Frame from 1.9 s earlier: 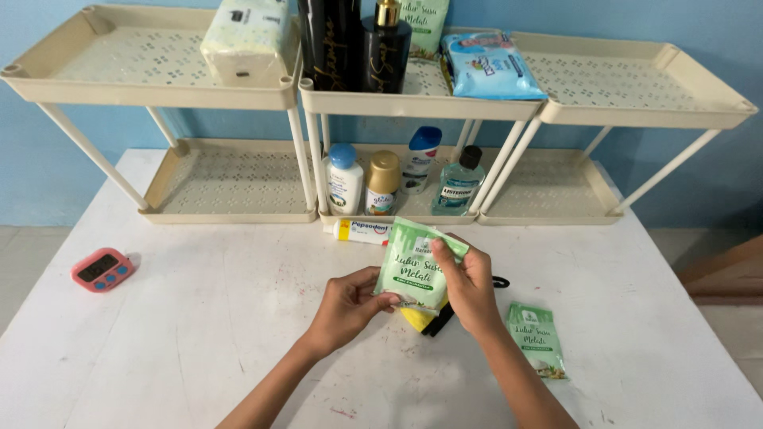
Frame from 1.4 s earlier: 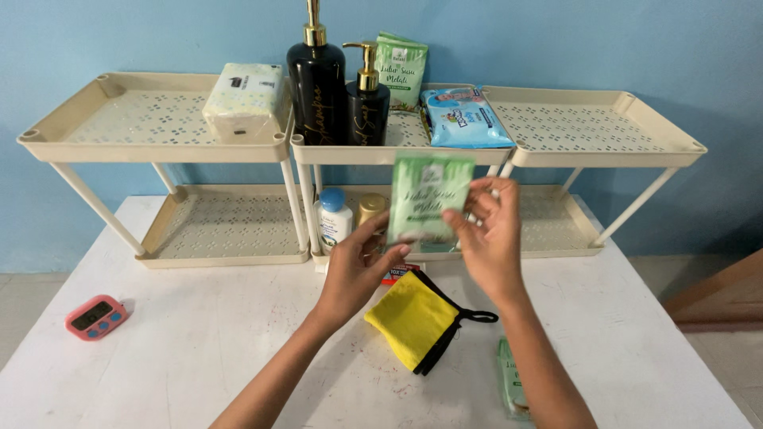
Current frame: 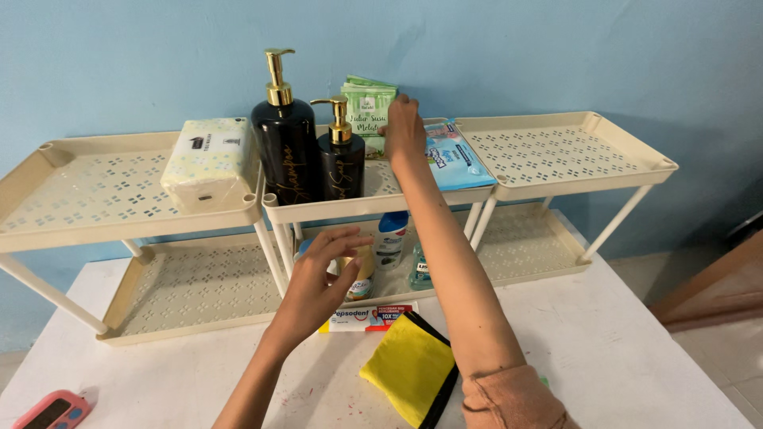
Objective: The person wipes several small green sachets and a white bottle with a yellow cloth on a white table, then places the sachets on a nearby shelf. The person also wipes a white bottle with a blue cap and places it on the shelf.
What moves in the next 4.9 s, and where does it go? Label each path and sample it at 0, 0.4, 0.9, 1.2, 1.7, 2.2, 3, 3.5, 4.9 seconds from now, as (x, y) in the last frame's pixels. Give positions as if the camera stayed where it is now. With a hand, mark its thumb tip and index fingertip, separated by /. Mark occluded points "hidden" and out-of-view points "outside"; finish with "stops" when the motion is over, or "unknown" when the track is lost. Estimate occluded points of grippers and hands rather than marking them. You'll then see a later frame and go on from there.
green sachet: (368, 120) (370, 139) (370, 139) hidden hidden hidden hidden hidden hidden
green sachet: outside outside outside outside (440, 412) (326, 401) (322, 395) (328, 399) hidden
yellow cloth with black trim: (411, 368) (411, 368) (411, 368) (411, 368) (411, 368) (411, 368) (411, 368) (410, 355) (336, 406)
left hand: (356, 263)/(370, 239) (376, 311)/(390, 283) outside/(510, 405) outside/(508, 386) outside/(432, 394) (327, 416)/(287, 371) outside/(311, 366) outside/(287, 369) outside/(325, 390)
right hand: (385, 129)/(400, 106) (435, 204)/(443, 189) (560, 420)/(574, 392) (557, 413)/(562, 392) (452, 377)/(455, 366) (356, 421)/(354, 380) (370, 415)/(370, 359) (418, 375)/(414, 334) outside/(318, 410)

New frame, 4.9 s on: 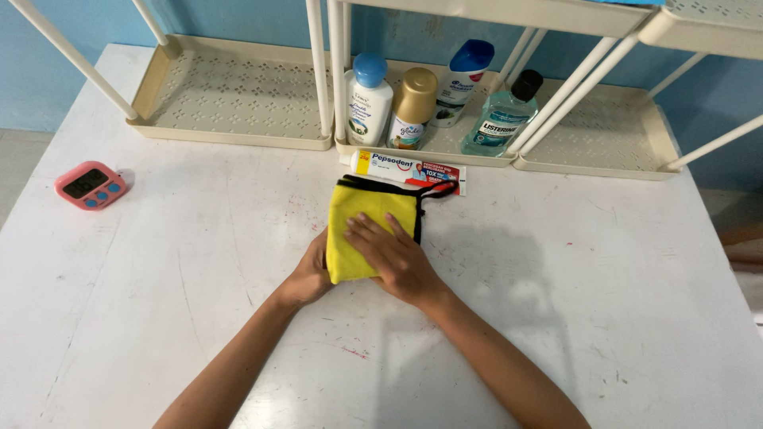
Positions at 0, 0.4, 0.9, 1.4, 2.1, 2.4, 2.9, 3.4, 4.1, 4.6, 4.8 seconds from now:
green sachet: hidden (363, 225) (353, 229) (355, 267) (363, 269) (367, 229) (359, 223) (349, 228) (366, 227) (332, 214) (326, 208)
yellow cloth with black trim: (373, 229) (400, 203) (388, 206) (386, 212) (388, 209) (417, 202) (404, 200) (395, 203) (414, 197) (365, 233) (368, 231)
left hand: (350, 276)/(361, 215) (359, 268)/(355, 204) (357, 273)/(359, 209) (366, 275)/(374, 240) (362, 278)/(372, 240) (358, 275)/(360, 213) (354, 273)/(350, 210) (358, 276)/(362, 217) (356, 269)/(357, 215) (359, 256)/(344, 217) (338, 246)/(342, 224)
right hand: (373, 260)/(356, 228) (395, 228)/(397, 193) (379, 241)/(376, 204) (370, 246)/(363, 214) (377, 245)/(368, 213) (405, 236)/(406, 205) (394, 233)/(395, 203) (391, 234)/(387, 201) (416, 220)/(425, 194) (365, 272)/(359, 240) (354, 269)/(339, 233)

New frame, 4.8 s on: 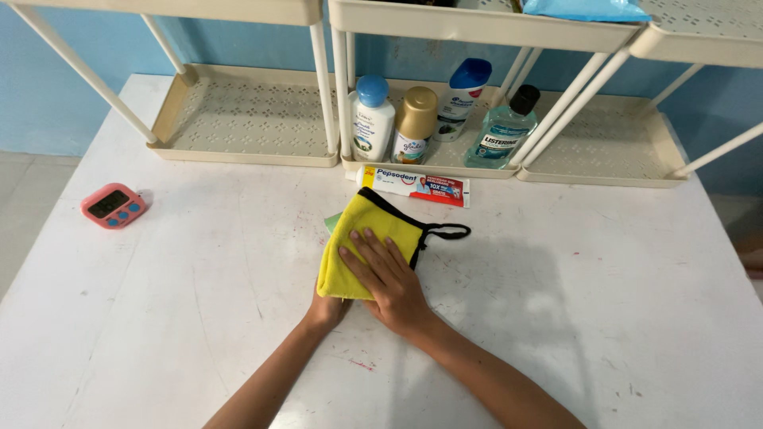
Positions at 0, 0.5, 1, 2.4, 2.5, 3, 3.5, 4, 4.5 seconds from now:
green sachet: (333, 223) (351, 240) (362, 243) (345, 232) (342, 226) (373, 232) (474, 202) (566, 153) outside
yellow cloth with black trim: (370, 244) (399, 233) (400, 221) (386, 240) (385, 237) (467, 242) (463, 256) stops
left hand: (344, 260)/(349, 238) (336, 243)/(363, 235) (329, 247)/(357, 240) (329, 242)/(362, 235) (329, 236)/(362, 233) (336, 227)/(370, 221) (442, 204)/(461, 176) (538, 214)/(552, 132) (520, 9)/outside
right hand: (358, 281)/(343, 247) (385, 270)/(382, 239) (400, 249)/(407, 216) (379, 271)/(365, 248) (377, 267)/(357, 248) (458, 279)/(452, 238) (455, 240)/(486, 185) (542, 145)/(535, 120) outside

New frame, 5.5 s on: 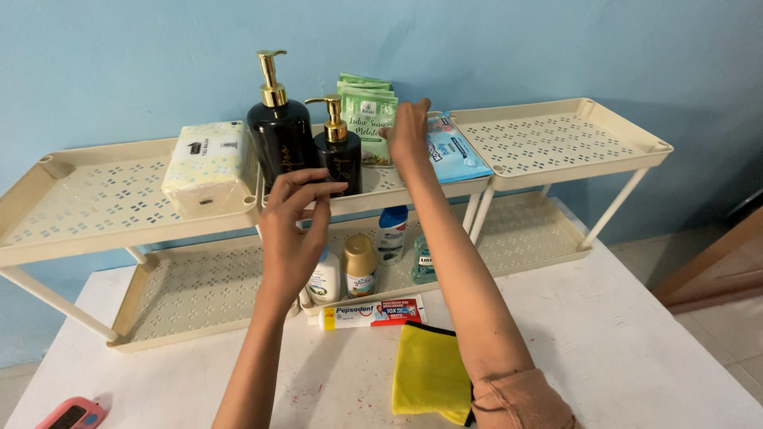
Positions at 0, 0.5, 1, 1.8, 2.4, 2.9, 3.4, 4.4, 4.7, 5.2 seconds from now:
green sachet: (368, 125) (367, 185) (367, 185) (367, 185) (367, 185) (367, 185) (367, 185) (367, 185) hidden hidden
yellow cloth with black trim: (434, 372) (434, 372) (434, 372) (434, 372) (434, 372) (434, 372) (434, 372) (443, 383) (366, 406) (356, 385)
white shampoo bottle with blue cap: hidden hidden outside hidden hidden outside outside (342, 400) (354, 368) (347, 360)
left hand: (326, 197)/(343, 181) (434, 311)/(456, 287) outside outside outside outside outside (332, 404)/(346, 375) stops
right hand: (384, 132)/(400, 122) (476, 316)/(474, 292) outside outside outside outside outside (429, 418)/(413, 378) outside/(345, 415) outside/(344, 372)

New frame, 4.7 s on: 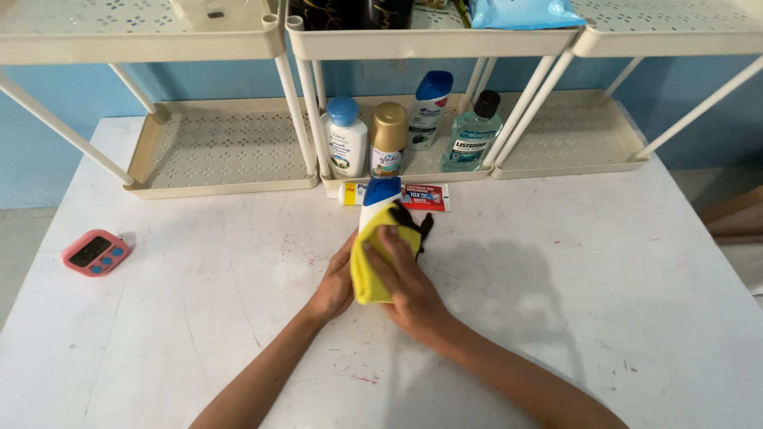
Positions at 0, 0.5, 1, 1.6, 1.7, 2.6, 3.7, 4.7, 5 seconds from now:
yellow cloth with black trim: (385, 251) (378, 231) (378, 229) (371, 244) (376, 224) (373, 202) (373, 221) (369, 222) (371, 238)
white shampoo bottle with blue cap: (378, 214) (372, 207) (369, 221) (371, 200) (373, 180) (365, 273) (363, 273) (363, 270) (351, 240)
left hand: (360, 251)/(374, 232) (356, 250)/(369, 230) (361, 251)/(370, 225) (346, 245)/(368, 233) (355, 249)/(370, 232) (355, 251)/(369, 226) (341, 239)/(370, 233) (341, 239)/(364, 225) (333, 237)/(360, 227)
right hand: (376, 292)/(369, 249) (353, 265)/(371, 211) (357, 261)/(385, 206) (346, 285)/(349, 230) (347, 263)/(355, 211) (358, 237)/(367, 186) (362, 266)/(364, 210) (361, 266)/(358, 216) (367, 280)/(360, 230)

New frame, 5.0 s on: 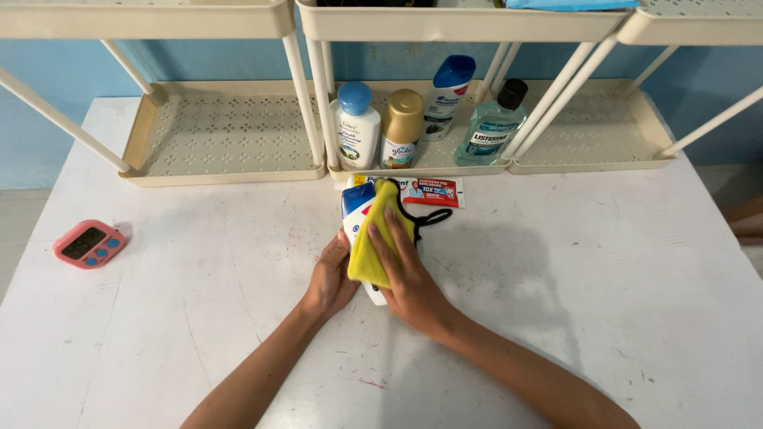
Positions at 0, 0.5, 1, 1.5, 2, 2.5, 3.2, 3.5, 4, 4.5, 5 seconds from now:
yellow cloth with black trim: (380, 235) (375, 212) (409, 247) (419, 255) (374, 223) (378, 225) (366, 236) (368, 246) (373, 263) (363, 221) (384, 252)
white shampoo bottle with blue cap: (359, 236) (373, 255) (385, 248) (380, 233) (348, 205) (354, 205) (342, 219) (348, 223) (356, 247) (387, 279) (353, 235)
left hand: (339, 231)/(367, 220) (348, 236)/(367, 215) (375, 255)/(382, 236) (374, 250)/(360, 218) (359, 249)/(370, 241) (362, 248)/(372, 227) (332, 231)/(364, 222) (333, 231)/(367, 223) (332, 232)/(366, 229) (360, 252)/(376, 243) (330, 230)/(351, 218)
right hand: (374, 278)/(370, 226) (372, 246)/(380, 192) (397, 271)/(416, 221) (402, 279)/(411, 232) (357, 262)/(360, 214) (358, 265)/(368, 214) (343, 281)/(350, 229) (346, 290)/(352, 235) (357, 301)/(380, 243) (356, 245)/(347, 211) (369, 281)/(392, 225)

